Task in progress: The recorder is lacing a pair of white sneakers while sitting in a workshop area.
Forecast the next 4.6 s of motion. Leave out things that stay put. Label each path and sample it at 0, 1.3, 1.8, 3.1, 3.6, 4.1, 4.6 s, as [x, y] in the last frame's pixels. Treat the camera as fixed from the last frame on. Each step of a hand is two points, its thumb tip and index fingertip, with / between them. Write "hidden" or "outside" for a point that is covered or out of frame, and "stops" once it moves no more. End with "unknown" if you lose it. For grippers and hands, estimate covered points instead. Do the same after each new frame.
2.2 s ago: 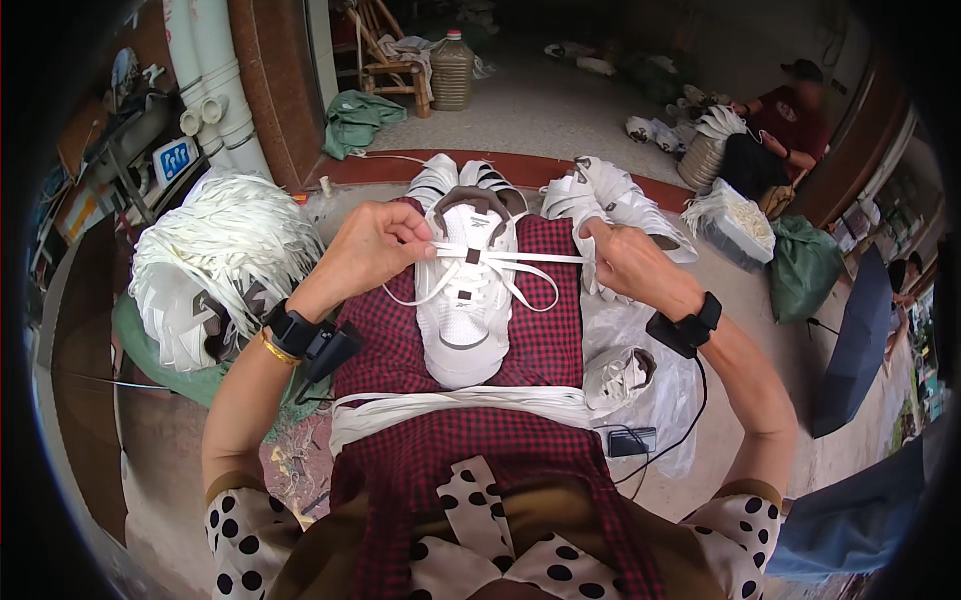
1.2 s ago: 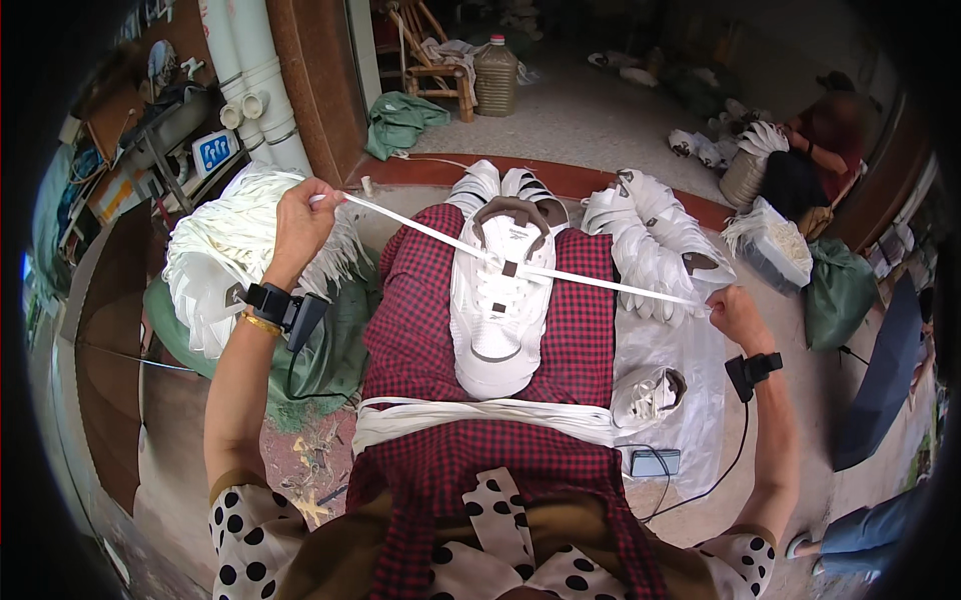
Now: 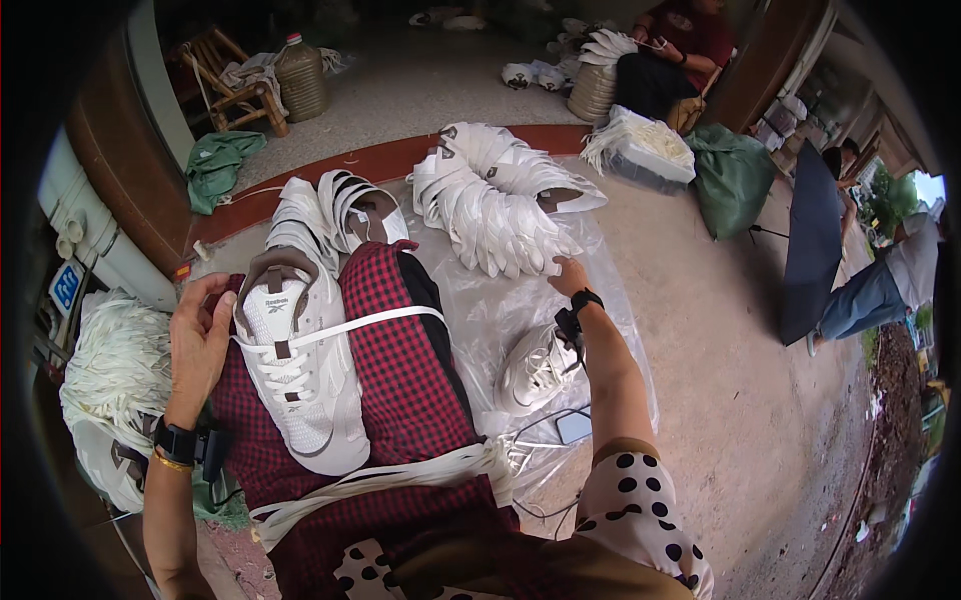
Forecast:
white sneaker upper with brown collar: [300, 367] [303, 363] [307, 366] [322, 361] [322, 361] [322, 361] [317, 368]
white flat shoelace: [293, 348] [293, 348] [293, 348] [259, 373] [252, 385] [299, 347] [296, 358]
nested stack of white shoe uppers: [483, 222] [464, 213] [450, 230] stops
left hand: [229, 294]/[226, 278] [233, 286]/[247, 284] [228, 295]/[241, 282] [74, 406]/[72, 394] [71, 397]/[63, 381] [256, 327]/[261, 313] [259, 343]/[262, 331]
right hand: [548, 282]/[548, 265] [498, 271]/[507, 266] [556, 306]/[550, 304] [633, 233]/[631, 227] [592, 227]/[588, 214] [353, 325]/[359, 321] [331, 321]/[334, 308]

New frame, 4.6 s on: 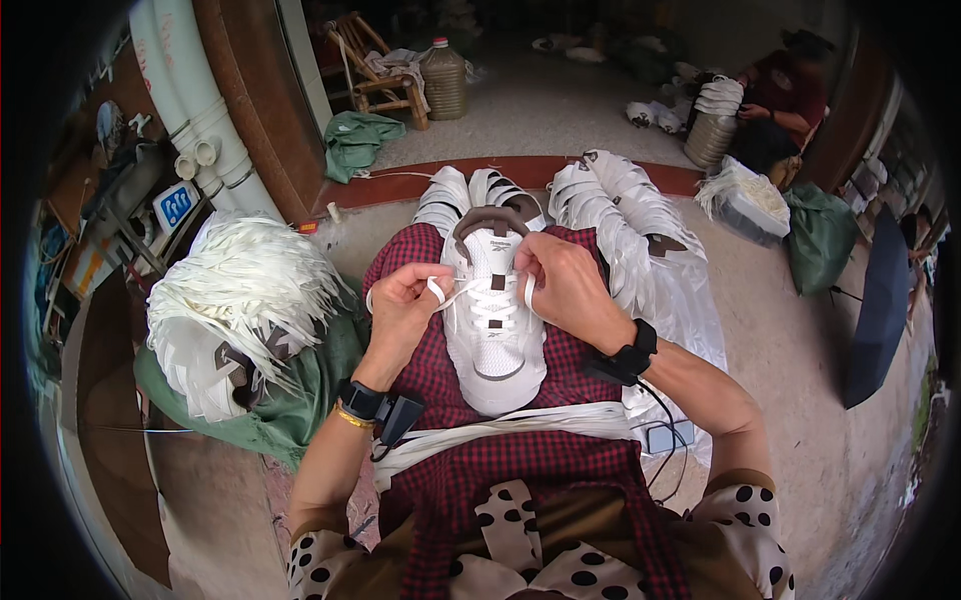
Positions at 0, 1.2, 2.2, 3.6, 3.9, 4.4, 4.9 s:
white flat shoelace: [494, 295] [493, 296] [495, 295] [489, 273] stops
left hand: [448, 281]/[451, 272] [442, 269]/[459, 261] [472, 279]/[458, 276] [449, 192]/[471, 203] [244, 224]/[259, 218] [420, 279]/[423, 248] [429, 281]/[437, 259]
right hand: [524, 276]/[532, 265] [534, 284]/[518, 264] [515, 271]/[532, 271] [520, 243]/[518, 243] [643, 207]/[637, 214] [556, 301]/[549, 278] [548, 305]/[547, 294]

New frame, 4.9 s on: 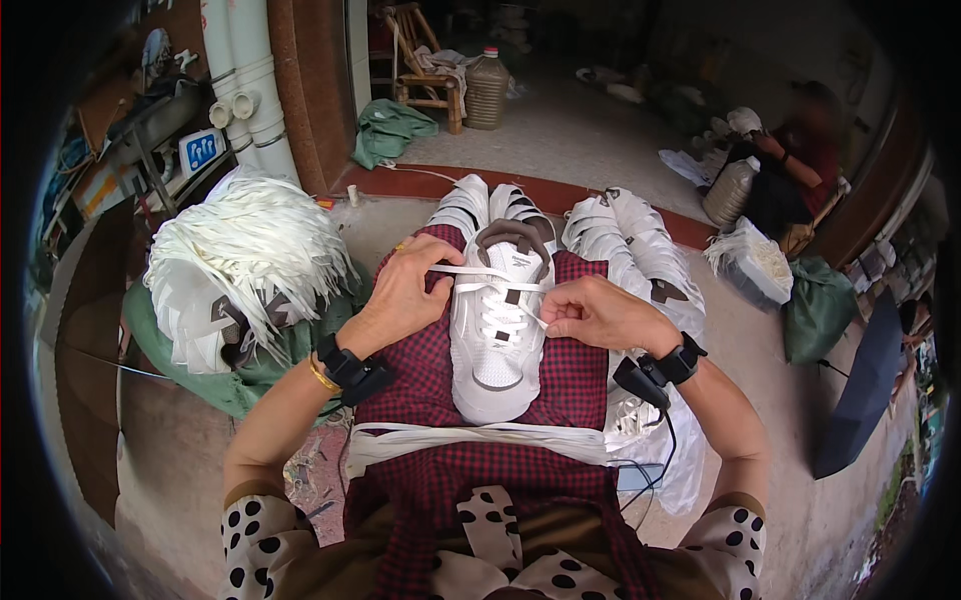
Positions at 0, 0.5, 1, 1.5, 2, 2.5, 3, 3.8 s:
left hand: [443, 281]/[455, 261] [444, 285]/[457, 259] [468, 285]/[472, 274] [439, 279]/[462, 251] [358, 234]/[371, 216] [320, 216]/[327, 200] [467, 250]/[474, 245] [458, 261]/[461, 254]
right hand: [554, 326]/[555, 316] [555, 326]/[552, 309] [562, 301]/[565, 289] [577, 285]/[582, 286] [616, 291]/[614, 283] [706, 280]/[703, 271] [548, 287]/[549, 284] [547, 289]/[537, 266]

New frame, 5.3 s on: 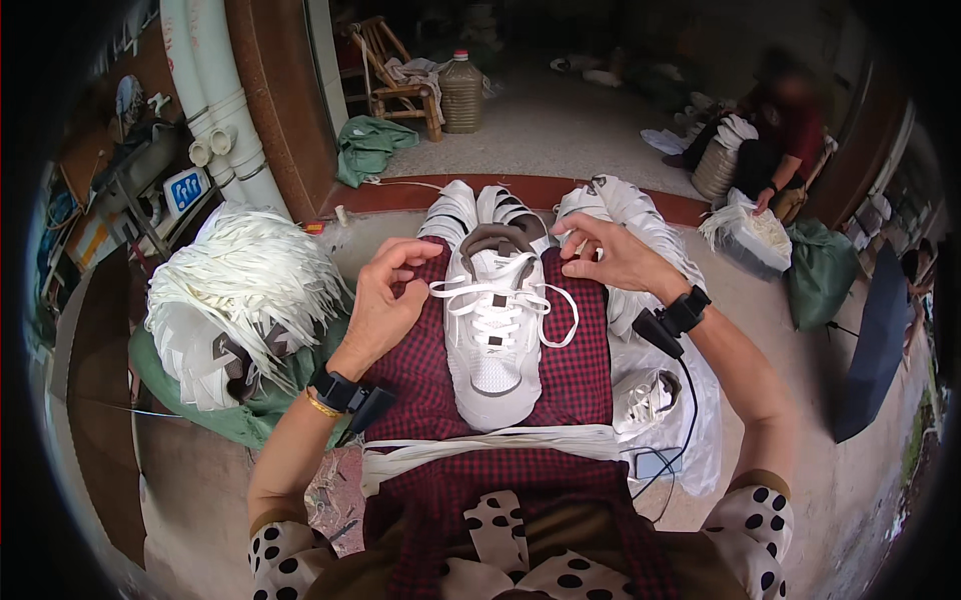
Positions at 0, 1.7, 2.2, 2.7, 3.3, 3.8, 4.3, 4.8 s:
white sneaker upper with brown collar: [494, 330] [515, 296] [612, 253] [510, 265] hidden hidden hidden hidden
white flat shoelace: [500, 303] [542, 256] [675, 213] [563, 239] hidden hidden hidden hidden
white sneaker upper with brown collar: hidden [472, 380] [491, 327] [343, 217] [493, 296] [490, 333] stops
left hand: [436, 276]/[451, 254] [406, 291]/[408, 277] [480, 260]/[480, 252] [263, 153]/[273, 148] [458, 197]/[449, 190] [494, 234]/[473, 243] [463, 290]/[462, 268] [479, 287]/[477, 259]
right hand: [568, 264]/[562, 244] [528, 231]/[530, 236] [619, 198]/[608, 201] [556, 206]/[553, 203] [525, 296]/[519, 275] [524, 338]/[523, 274] [519, 307]/[526, 259] [511, 291]/[527, 266]

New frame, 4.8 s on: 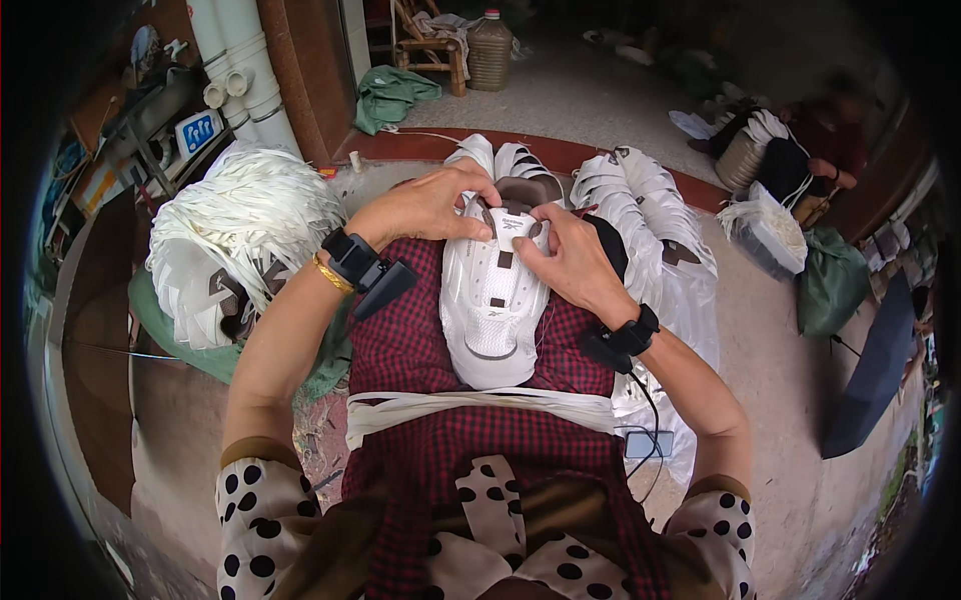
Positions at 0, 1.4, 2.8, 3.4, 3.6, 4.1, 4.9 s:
white sneaker upper with brown collar: [495, 291] [499, 274] [499, 274] [500, 281] [504, 280] [509, 279] [517, 281]
white flat shoelace: hidden [534, 359] [531, 344] [556, 300] [550, 301] [546, 301] [542, 300]
left hand: [489, 237]/[490, 209] [515, 351]/[516, 343] [519, 340]/[503, 333] [493, 318]/[500, 289] [491, 327]/[504, 292] [492, 324]/[504, 299] [487, 317]/[495, 292]
right hand: [522, 245]/[540, 221] [554, 367]/[556, 369] [527, 315]/[509, 327] [524, 308]/[529, 303] [525, 304]/[533, 297] [525, 301]/[533, 295] [532, 305]/[534, 298]

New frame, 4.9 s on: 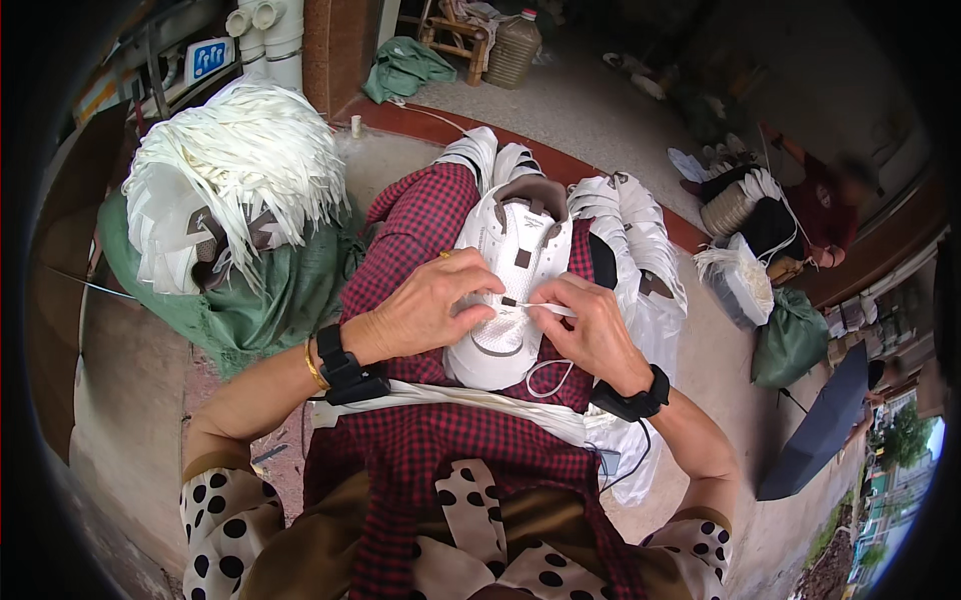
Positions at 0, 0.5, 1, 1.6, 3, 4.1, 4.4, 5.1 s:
white flat shoelace: [544, 307] [529, 303] [310, 258] [372, 294] [553, 313] [499, 299] [491, 299] [500, 297]
left hand: [486, 314]/[500, 291] [493, 310]/[496, 296] [65, 204]/[63, 206] [462, 305]/[471, 280] [97, 216]/[94, 205] [463, 287]/[469, 283] [466, 290]/[470, 285] [481, 284]/[485, 270]
right hand: [533, 311]/[536, 304] [518, 307]/[513, 293] [514, 319]/[524, 295] [565, 325]/[569, 316] [767, 419]/[769, 411] [533, 310]/[542, 304] [527, 307]/[537, 300] [528, 301]/[530, 293]

